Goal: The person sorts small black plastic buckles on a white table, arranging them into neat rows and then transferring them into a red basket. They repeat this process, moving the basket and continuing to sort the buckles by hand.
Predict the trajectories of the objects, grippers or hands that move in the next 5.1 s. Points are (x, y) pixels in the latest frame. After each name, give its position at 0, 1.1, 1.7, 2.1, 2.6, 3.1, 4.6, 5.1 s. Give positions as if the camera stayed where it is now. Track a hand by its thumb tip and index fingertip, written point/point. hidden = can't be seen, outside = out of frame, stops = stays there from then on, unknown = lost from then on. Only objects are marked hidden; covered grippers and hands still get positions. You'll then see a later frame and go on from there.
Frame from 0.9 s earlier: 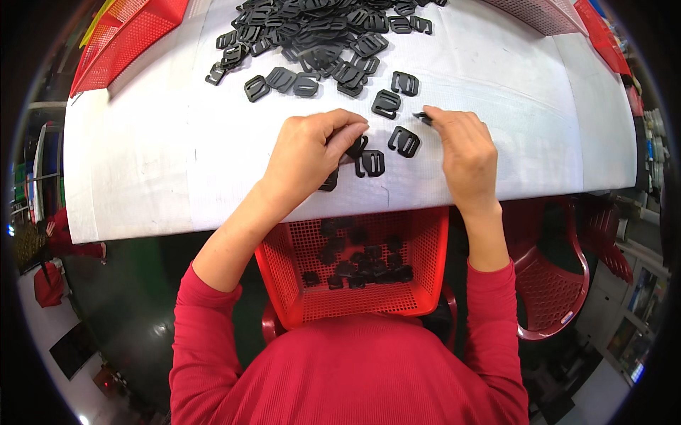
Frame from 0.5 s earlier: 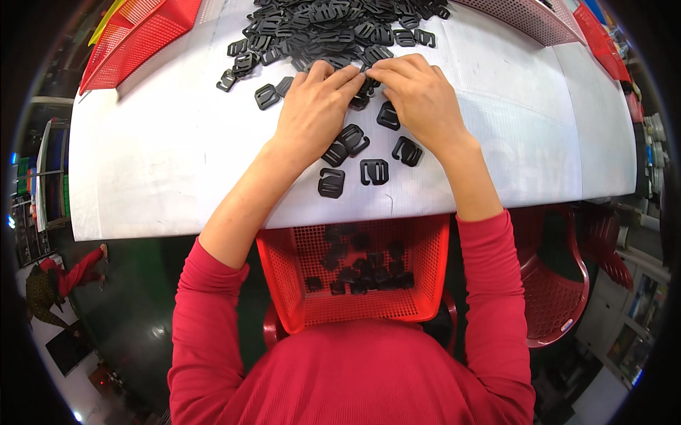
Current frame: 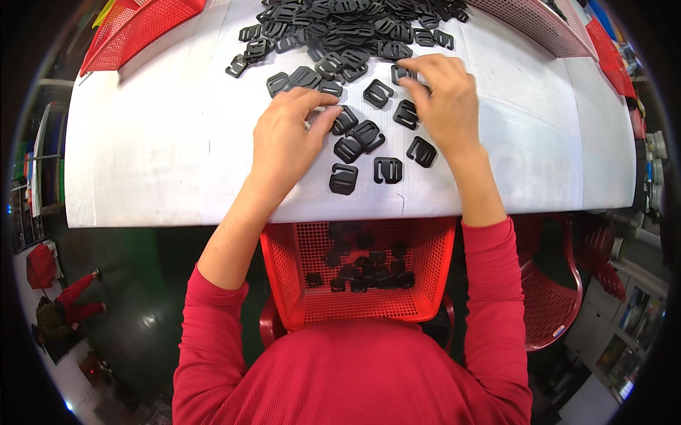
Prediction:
black plastic buckle: (367, 135) (355, 146) hidden hidden hidden hidden hidden hidden
black plastic buckle: hidden hidden hidden hidden (314, 88) (314, 88) (296, 113) (295, 114)
black plastic buckle: hidden hidden hidden hidden (344, 180) (285, 178) stops
black plastic buckle: hidden hidden hidden hidden (378, 144) (334, 155) stops
black plastic buckle: hidden hidden hidden hidden hidden (374, 152) (380, 176) (380, 176)
left hand: (332, 111)/(332, 95) (368, 164)/(354, 107) (314, 210)/(328, 187) (317, 100)/(321, 74) (339, 184)/(348, 154) (311, 172)/(320, 148) (299, 90)/(294, 70) (316, 79)/(315, 73)
right hand: (400, 86)/(402, 71) (395, 123)/(397, 85) (384, 251)/(373, 235) (346, 76)/(334, 56) (396, 163)/(395, 142) (385, 162)/(387, 151) (349, 138)/(347, 120) (368, 98)/(368, 87)

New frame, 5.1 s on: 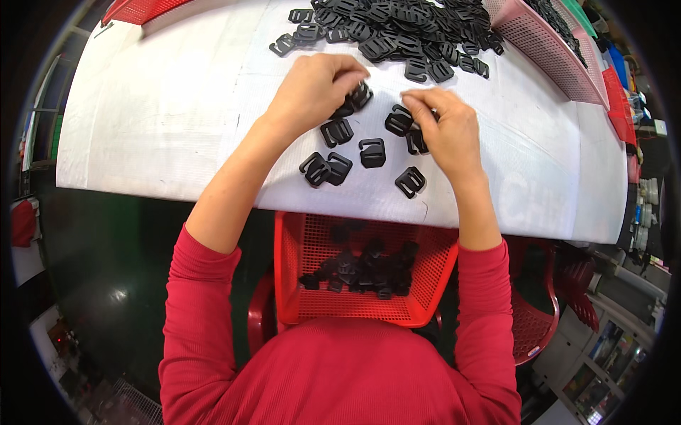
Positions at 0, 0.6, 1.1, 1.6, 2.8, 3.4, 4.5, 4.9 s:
black plastic buckle: (316, 169) (316, 169) (316, 169) (316, 169) (301, 181) hidden hidden hidden
black plastic buckle: hidden (373, 51) (372, 62) (371, 111) hidden hidden hidden hidden
bunch of black plastic buckles: hidden hidden hidden hidden hidden hidden (343, 36) (388, 112)
left hand: (358, 76)/(357, 70) (351, 70)/(356, 53) (329, 77)/(331, 63) (323, 67)/(330, 55) (319, 202)/(324, 169) (367, 167)/(371, 74) (346, 16)/(352, 10) (365, 83)/(382, 73)
right hand: (406, 106)/(406, 96) (397, 66)/(388, 48) (387, 63)/(381, 58) (379, 58)/(378, 49) (407, 195)/(418, 166) (365, 135)/(378, 81) (392, 191)/(406, 151) (386, 158)/(406, 112)

